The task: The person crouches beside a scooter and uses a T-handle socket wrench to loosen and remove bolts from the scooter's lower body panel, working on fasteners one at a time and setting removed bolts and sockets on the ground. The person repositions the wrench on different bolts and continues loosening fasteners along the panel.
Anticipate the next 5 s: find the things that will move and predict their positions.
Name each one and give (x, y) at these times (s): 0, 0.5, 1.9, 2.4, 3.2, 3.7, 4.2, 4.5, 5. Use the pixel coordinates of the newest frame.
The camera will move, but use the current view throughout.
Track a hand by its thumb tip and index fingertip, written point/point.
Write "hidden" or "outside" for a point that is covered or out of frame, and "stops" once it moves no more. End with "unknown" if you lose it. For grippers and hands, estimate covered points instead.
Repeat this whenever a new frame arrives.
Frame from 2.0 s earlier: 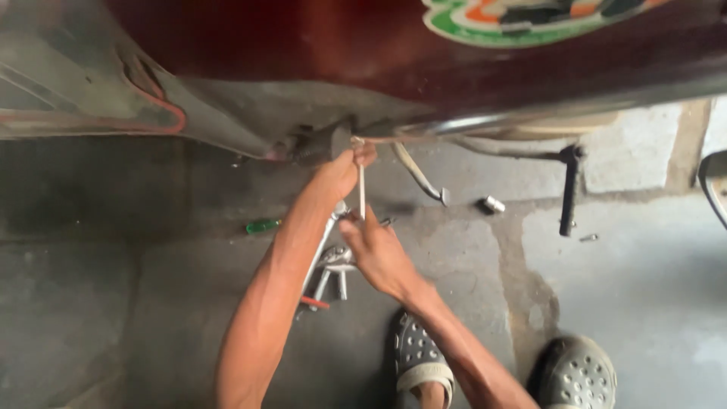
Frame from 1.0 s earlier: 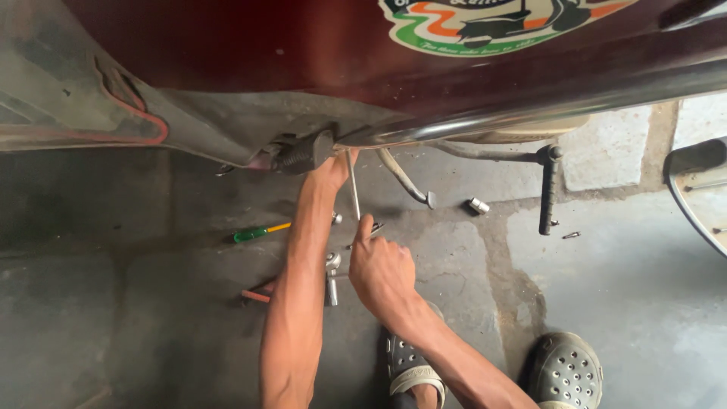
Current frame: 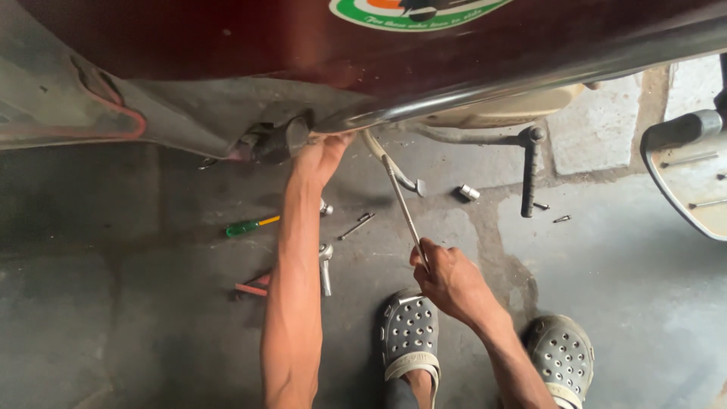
steel T-handle socket wrench: (408, 218) (442, 230) (443, 205) (445, 203) (502, 203) (522, 207) (540, 201) (537, 202) (560, 196)
left hand: (340, 124)/(339, 115) (346, 163)/(345, 161) (312, 114)/(305, 96) (327, 118)/(290, 101) (388, 80)/(372, 67) (407, 89)/(374, 72) (432, 102)/(409, 70) (447, 88)/(418, 68) (442, 92)/(423, 52)
right hand: (420, 266)/(418, 258) (454, 271)/(456, 253) (460, 238)/(440, 230) (466, 240)/(444, 229) (529, 257)/(505, 236) (546, 265)/(529, 240) (549, 258)/(536, 230) (546, 259)/(533, 232) (564, 254)/(550, 229)

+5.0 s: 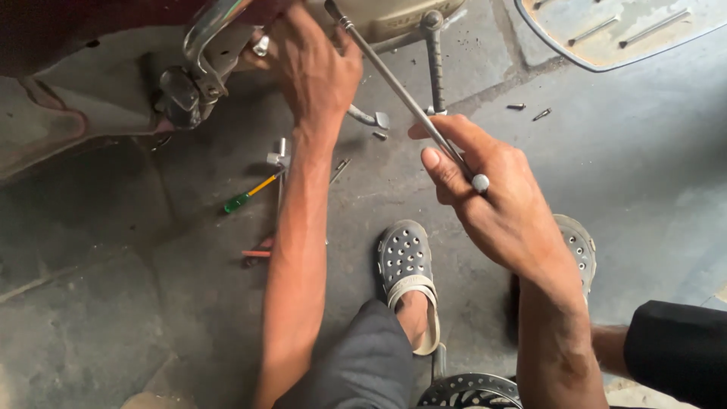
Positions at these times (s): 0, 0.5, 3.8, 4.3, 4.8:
steel T-handle socket wrench: (403, 94) (402, 95) (486, 110) (491, 97) (476, 90)
right hand: (418, 154)/(417, 134) (411, 151)/(408, 131) (475, 92)/(474, 101) (485, 109)/(466, 93) (493, 129)/(493, 105)

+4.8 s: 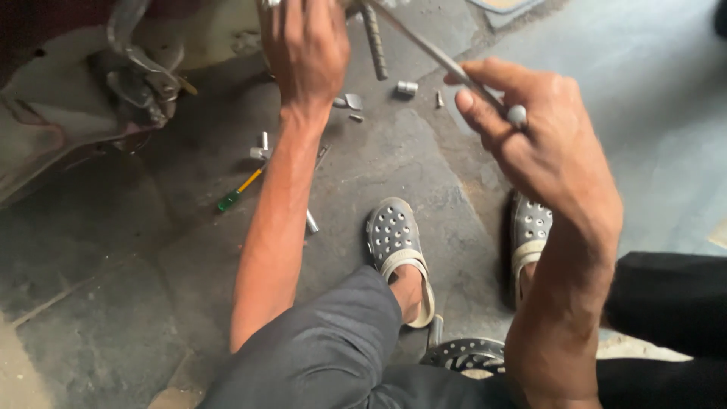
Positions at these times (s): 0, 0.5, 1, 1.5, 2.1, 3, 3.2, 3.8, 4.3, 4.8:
steel T-handle socket wrench: (437, 55) (407, 50) (397, 62) (422, 120) (428, 142) (337, 137) (331, 127) (343, 121) (349, 119) (358, 113)
right hand: (459, 92)/(459, 68) (428, 100)/(432, 80) (410, 96)/(412, 76) (455, 139)/(447, 123) (438, 150)/(450, 146) (363, 155)/(367, 148) (357, 147)/(362, 144) (361, 138)/(368, 142) (370, 137)/(376, 139) (379, 131)/(386, 137)

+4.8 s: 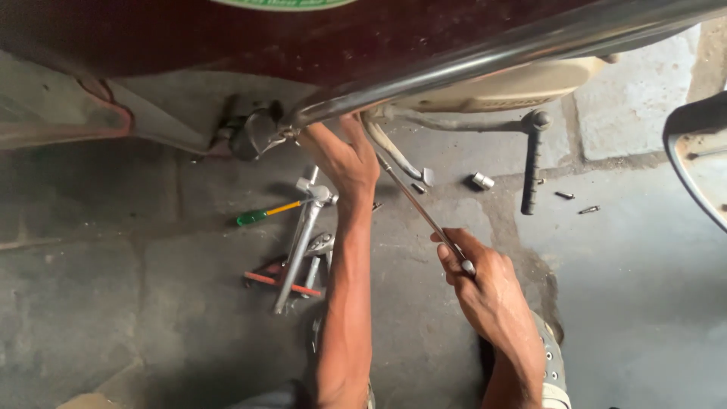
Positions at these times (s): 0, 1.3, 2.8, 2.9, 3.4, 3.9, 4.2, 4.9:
steel T-handle socket wrench: (423, 212) (438, 211) (429, 197) (422, 196) (413, 186) (403, 181) (433, 229) (301, 197)
folding rubber footrest peg: (252, 135) (252, 135) (306, 174) (296, 182) (284, 185) (251, 211) (214, 208) (214, 208)
left hand: (349, 112)/(319, 97) (368, 79)/(368, 89) (314, 184)/(317, 159) (318, 190)/(305, 149) (296, 187)/(284, 178) (268, 244)/(266, 236) (294, 213)/(303, 213) (300, 156)/(300, 122)
right hand: (442, 245)/(440, 244) (459, 249)/(454, 242) (434, 222)/(408, 211) (432, 220)/(406, 210) (417, 215)/(398, 204) (410, 210)/(392, 197) (462, 281)/(448, 267) (289, 234)/(279, 226)

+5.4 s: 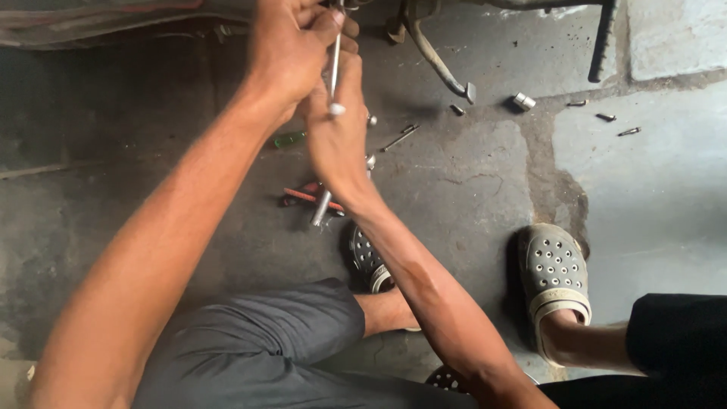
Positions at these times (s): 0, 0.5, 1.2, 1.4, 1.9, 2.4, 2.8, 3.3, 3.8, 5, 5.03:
steel T-handle socket wrench: (335, 62) (345, 65) (327, 24) (336, 40) (330, 39) (321, 42) (359, 67) (347, 73) (347, 57) (339, 67) (337, 67)
left hand: (342, 18)/(345, 12) (342, 24)/outside (383, 108)/(372, 84) (384, 108)/(368, 111) (358, 91)/(348, 118) (356, 102)/(351, 130) (275, 103)/(283, 134) (358, 35)/(353, 41) (357, 23)/(353, 30) (353, 26)/(345, 31) (353, 27)/(345, 32)
right hand: (315, 78)/(320, 59) (327, 73)/(322, 67) (340, 53)/(362, 59) (323, 113)/(326, 94) (319, 149)/(306, 128) (299, 146)/(283, 115) (329, 124)/(328, 96) (312, 131)/(353, 94) (318, 73)/(342, 68) (327, 80)/(322, 98) (326, 79)/(321, 98)

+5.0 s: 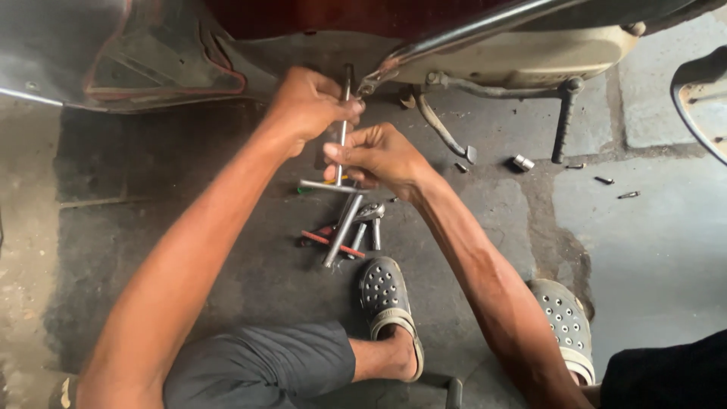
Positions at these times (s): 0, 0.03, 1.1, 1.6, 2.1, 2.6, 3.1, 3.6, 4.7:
left hand: (356, 103)/(351, 105) (356, 104)/(350, 105) (348, 96)/(347, 96) (348, 95)/(350, 94) (348, 94)/(340, 92) (347, 95)/(347, 92) stops

